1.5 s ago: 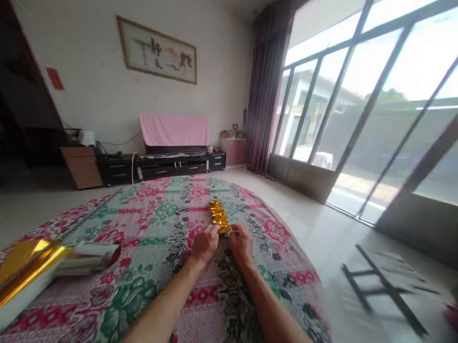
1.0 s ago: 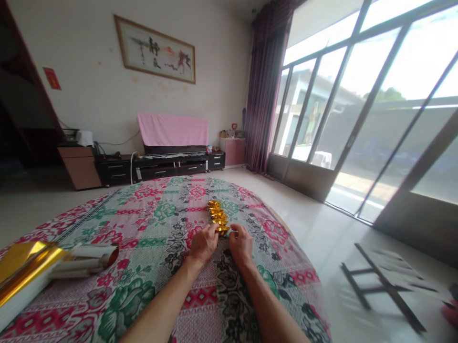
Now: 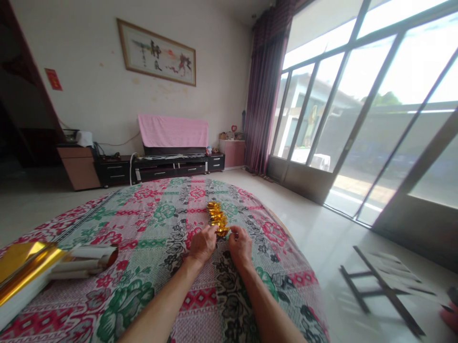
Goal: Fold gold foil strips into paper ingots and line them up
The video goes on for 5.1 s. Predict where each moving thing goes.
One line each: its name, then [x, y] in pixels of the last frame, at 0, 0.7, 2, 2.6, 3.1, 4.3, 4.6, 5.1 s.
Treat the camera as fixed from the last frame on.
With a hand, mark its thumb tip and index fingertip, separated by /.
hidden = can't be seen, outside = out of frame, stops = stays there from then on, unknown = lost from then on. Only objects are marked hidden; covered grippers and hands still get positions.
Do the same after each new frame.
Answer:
gold foil strip with white back: hidden hidden [119, 253] [123, 255] [163, 238] [175, 235] [174, 237] [174, 240]
left hand: [214, 233]/[218, 228] [168, 241]/[174, 242] [107, 241]/[116, 236] [108, 241]/[115, 236] [110, 235]/[117, 229] [165, 237]/[167, 236] [162, 238]/[166, 235] [170, 241]/[177, 229]
right hand: [235, 234]/[230, 229] [183, 239]/[176, 238] [128, 249]/[120, 253] [135, 251]/[126, 254] [172, 241]/[163, 237] [178, 229]/[175, 231] stops

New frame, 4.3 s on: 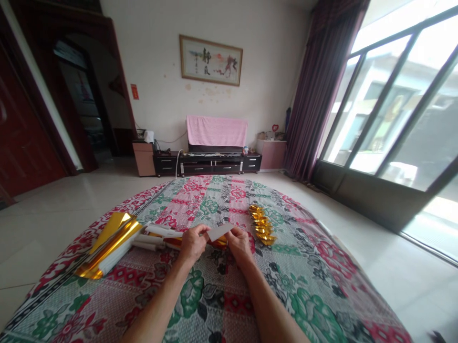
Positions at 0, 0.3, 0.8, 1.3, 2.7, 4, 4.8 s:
gold foil strip with white back: [220, 232] [219, 235] [221, 238] [225, 236] [228, 224] [226, 227] [225, 229]
left hand: [211, 232]/[212, 231] [208, 232]/[211, 230] [216, 237]/[223, 227] [222, 238]/[227, 228] [226, 224]/[225, 219] [223, 221]/[225, 221] [223, 220]/[224, 221]
right hand: [224, 228]/[220, 228] [223, 230]/[219, 227] [226, 232]/[221, 229] [228, 230]/[223, 229] [232, 223]/[236, 214] [235, 220]/[232, 215] [232, 221]/[229, 220]

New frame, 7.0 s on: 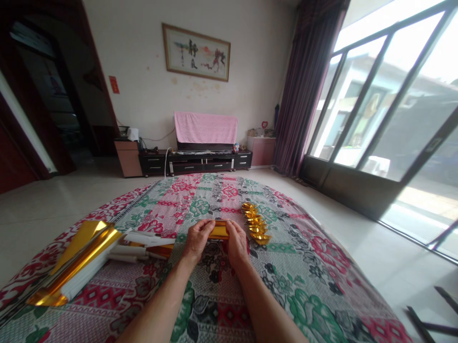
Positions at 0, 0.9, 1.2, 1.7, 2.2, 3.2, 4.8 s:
gold foil strip with white back: [219, 231] [219, 230] [219, 230] [216, 236] [216, 239] [214, 238] [226, 242]
left hand: [214, 222]/[215, 223] [214, 222]/[216, 222] [214, 222]/[216, 222] [209, 229]/[211, 232] [210, 231]/[212, 230] [215, 242]/[211, 237] [202, 224]/[208, 230]
right hand: [228, 222]/[222, 221] [227, 222]/[222, 222] [227, 222]/[222, 220] [223, 230]/[219, 227] [224, 233]/[221, 227] [222, 242]/[221, 238] [278, 212]/[272, 206]

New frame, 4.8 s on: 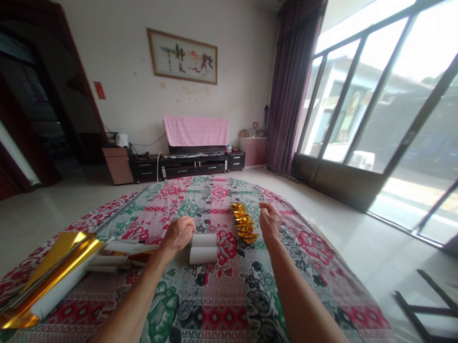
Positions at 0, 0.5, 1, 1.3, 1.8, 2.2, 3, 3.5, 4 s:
left hand: [188, 228]/[194, 233] [224, 210]/[229, 208] [232, 212]/[235, 208] [231, 212]/[233, 210] [234, 210]/[236, 203] [236, 210]/[239, 209] [236, 212]/[239, 209] [228, 210]/[233, 204] [229, 215]/[236, 209]
right hand: [264, 210]/[258, 204] [259, 208]/[256, 203] [254, 208]/[250, 206] [254, 209]/[251, 207] [249, 204]/[245, 203] [247, 204]/[243, 210] [248, 204]/[245, 207] [252, 208]/[248, 211] [249, 208]/[245, 210]

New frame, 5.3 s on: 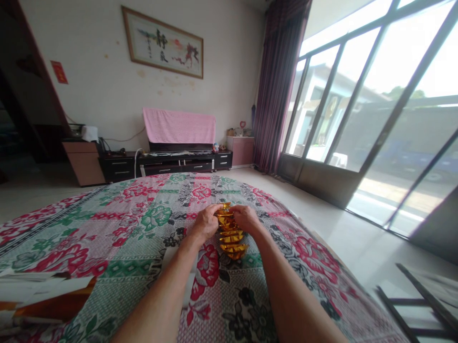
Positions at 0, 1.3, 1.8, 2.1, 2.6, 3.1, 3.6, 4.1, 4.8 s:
gold paper ingot: [234, 251] [234, 251] [234, 251] [234, 251] [234, 251] [234, 251] [237, 252] [241, 267] [243, 274]
left hand: [212, 218]/[223, 206] [213, 218]/[224, 207] [213, 217]/[224, 207] [211, 216]/[223, 205] [210, 204]/[216, 197] [220, 231]/[226, 229] [225, 254]/[228, 254] [230, 260]/[230, 259] [222, 248]/[222, 247]
right hand: [237, 213]/[228, 211] [234, 210]/[230, 213] [235, 209]/[230, 213] [236, 209]/[232, 210] [243, 212]/[239, 213] [246, 217]/[240, 213] [256, 222]/[249, 216] [251, 230]/[247, 228] [244, 247]/[242, 247]

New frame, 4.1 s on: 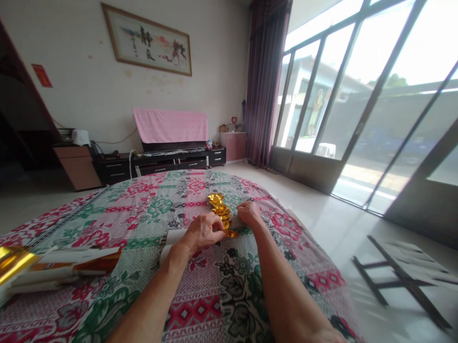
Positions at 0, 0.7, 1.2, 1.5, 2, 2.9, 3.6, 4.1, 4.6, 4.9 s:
left hand: [220, 231]/[221, 231] [215, 225]/[215, 225] [216, 225]/[218, 228] [218, 231]/[220, 233] [219, 232]/[220, 233] [211, 219]/[217, 214] [217, 221]/[221, 220] [219, 224]/[222, 224] [219, 224]/[222, 223] [215, 219]/[219, 217]
right hand: [239, 211]/[235, 211] [232, 223]/[231, 223] [233, 220]/[234, 223] [233, 224]/[235, 226] [234, 224]/[235, 227] [232, 209]/[235, 218] [228, 213]/[231, 220] [225, 217]/[229, 223] [227, 221]/[227, 224] [229, 222]/[228, 223]

